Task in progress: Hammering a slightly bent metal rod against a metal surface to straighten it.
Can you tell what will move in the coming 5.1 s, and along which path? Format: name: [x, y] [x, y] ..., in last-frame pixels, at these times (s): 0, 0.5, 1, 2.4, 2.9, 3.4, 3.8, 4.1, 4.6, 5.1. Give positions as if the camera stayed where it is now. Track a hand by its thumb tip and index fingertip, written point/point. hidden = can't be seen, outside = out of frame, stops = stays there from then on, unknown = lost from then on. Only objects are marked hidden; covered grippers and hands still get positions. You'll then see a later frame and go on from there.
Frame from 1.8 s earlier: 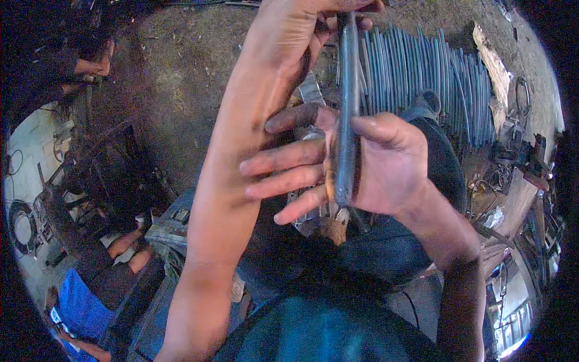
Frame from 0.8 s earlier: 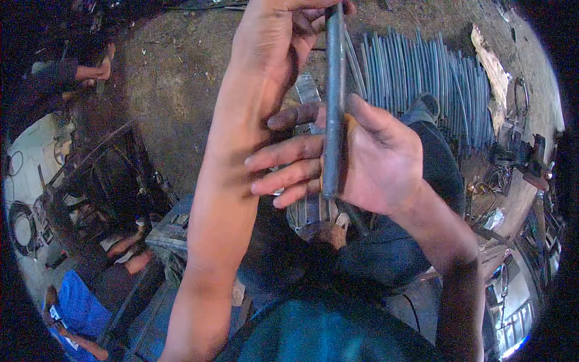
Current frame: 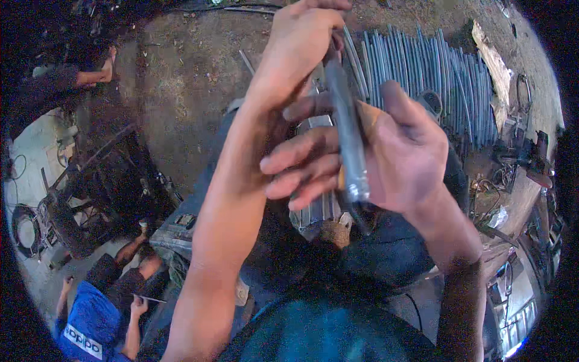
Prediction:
straight gray metal rod: [342, 109] [369, 96] [351, 76] hidden [441, 84] [418, 98] hidden hidden hidden hidden
slightly bent gray metal rod: hidden hidden hidden hidden hidden hidden hidden hidden [417, 44] [413, 29]
left hand: [336, 21]/[337, 28] [356, 45]/[370, 42] [334, 24]/[346, 32] [317, 64]/[300, 84] [340, 52]/[313, 67] [363, 57]/[341, 58] [359, 63]/[340, 57] [364, 81]/[350, 69] [358, 66]/[342, 55] outside/[352, 11]
right hand: [393, 67]/[288, 107] [399, 81]/[313, 100] [383, 74]/[321, 100] [345, 110]/[361, 99] [437, 72]/[438, 75] [411, 103]/[415, 102] [403, 98]/[408, 97] [406, 98]/[410, 97] [404, 49]/[411, 47] [421, 16]/[412, 18]

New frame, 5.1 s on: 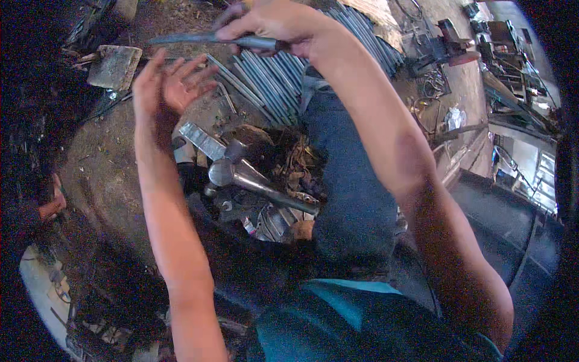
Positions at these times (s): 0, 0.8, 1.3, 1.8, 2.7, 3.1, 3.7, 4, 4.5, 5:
slightly bent gray metal rod: [222, 39] [157, 80] [165, 63] [161, 82] [146, 98] [147, 102] [158, 106] [158, 108] [161, 87] [160, 72]
left hand: [165, 52]/[187, 56] [68, 112]/[90, 118] [87, 111]/[100, 110] [69, 114]/[85, 111] [70, 116]/[82, 117] [94, 113]/[100, 106] [123, 105]/[126, 108] [129, 100]/[132, 103] [129, 100]/[133, 95] [125, 93]/[127, 93]
right hand: [214, 27]/[222, 30] outside/[198, 33] outside outside/[197, 34] [237, 22]/[178, 71] [234, 17]/[170, 83] [233, 16]/[166, 87] [233, 10]/[164, 86] [240, 6]/[166, 65] [244, 0]/[170, 46]

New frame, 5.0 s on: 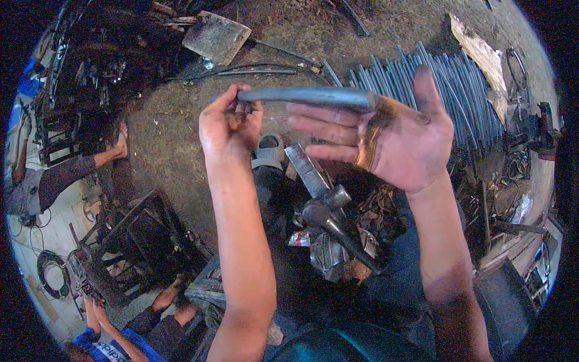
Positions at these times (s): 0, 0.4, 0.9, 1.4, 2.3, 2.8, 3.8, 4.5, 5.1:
slightly bent gray metal rod: [289, 93] [283, 87] [318, 71] [364, 84] [399, 121] [413, 154] [366, 97] [332, 76] [302, 139]
left hand: [233, 88]/[235, 88] [198, 91]/[216, 78] [155, 109]/[194, 41] [145, 116]/[198, 15] [384, 217]/[357, 35] [424, 186]/[439, 132] [371, 112]/[349, 93] [228, 95]/[245, 65] [214, 114]/[227, 117]
right hand: [423, 63]/[322, 82] [407, 59]/[353, 69] [447, 64]/[442, 73] [469, 74]/[469, 79] [413, 89]/[410, 97] [404, 108]/[391, 104] [400, 78]/[390, 84] [445, 62]/[434, 66] [401, 181]/[403, 108]

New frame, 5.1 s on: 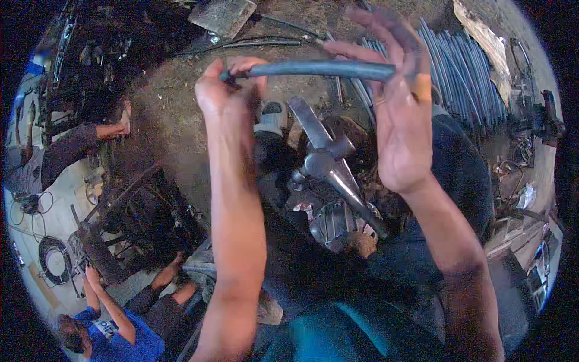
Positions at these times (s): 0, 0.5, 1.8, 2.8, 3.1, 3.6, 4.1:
slightly bent gray metal rod: [303, 68] [289, 281] [312, 259] [317, 257] [318, 255] stops
ball-peen hammer with metal handle: [340, 183] [340, 183] [340, 183] [340, 183] [340, 182] [341, 179] [369, 198]
left hand: [220, 62]/[232, 64] [276, 244]/[303, 259] [320, 231]/[325, 233] [325, 228]/[326, 233] [326, 226]/[325, 231] [322, 224]/[323, 229] [325, 222]/[330, 225]
right hand: [399, 75]/[392, 20] [399, 182]/[376, 186] [405, 172]/[352, 178] [361, 180]/[369, 153] [344, 194]/[356, 165] [349, 188]/[357, 174] [365, 203]/[369, 206]

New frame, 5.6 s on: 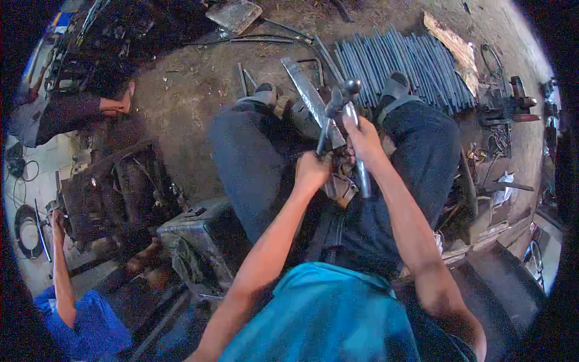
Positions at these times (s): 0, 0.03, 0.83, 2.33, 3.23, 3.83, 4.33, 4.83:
ball-peen hammer with metal handle: [351, 121] [351, 120] [344, 106] [389, 38] [364, 107] [375, 103] [392, 78] [362, 107]
left hand: [329, 154]/[322, 160] [329, 154]/[320, 161] [327, 170]/[322, 168] [326, 162]/[320, 163] [326, 163]/[322, 163] [331, 161]/[331, 165] [326, 148]/[318, 156] [329, 144]/[325, 160]
right hand: [344, 120]/[345, 128] [346, 117]/[346, 126] [341, 106]/[347, 115] [389, 43]/[378, 65] [351, 111]/[360, 113] [365, 111]/[366, 117] [393, 83]/[380, 97] [359, 102]/[360, 118]

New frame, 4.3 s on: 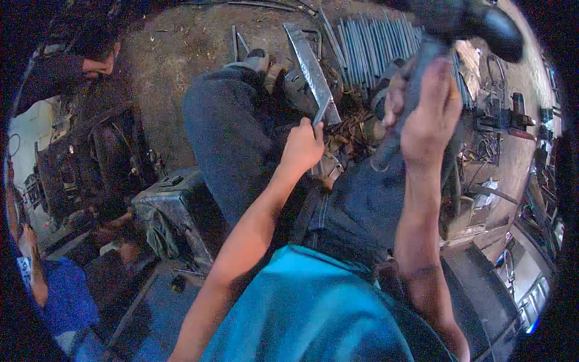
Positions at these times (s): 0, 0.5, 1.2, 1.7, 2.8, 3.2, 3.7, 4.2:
ball-peen hammer with metal handle: [430, 63] [373, 86] [367, 65] [345, 94] [409, 89] [397, 77] [349, 112] [428, 57]
left hand: [320, 123]/[309, 130] [323, 120]/[316, 135] [318, 116]/[316, 135] [318, 116]/[321, 133] [315, 114]/[313, 134] stops
right hand: [423, 69]/[402, 79] [369, 80]/[366, 97] [360, 67]/[360, 82] [335, 89]/[341, 98] [393, 93]/[386, 99] [397, 74]/[386, 93] [344, 101]/[347, 113] [443, 60]/[390, 66]

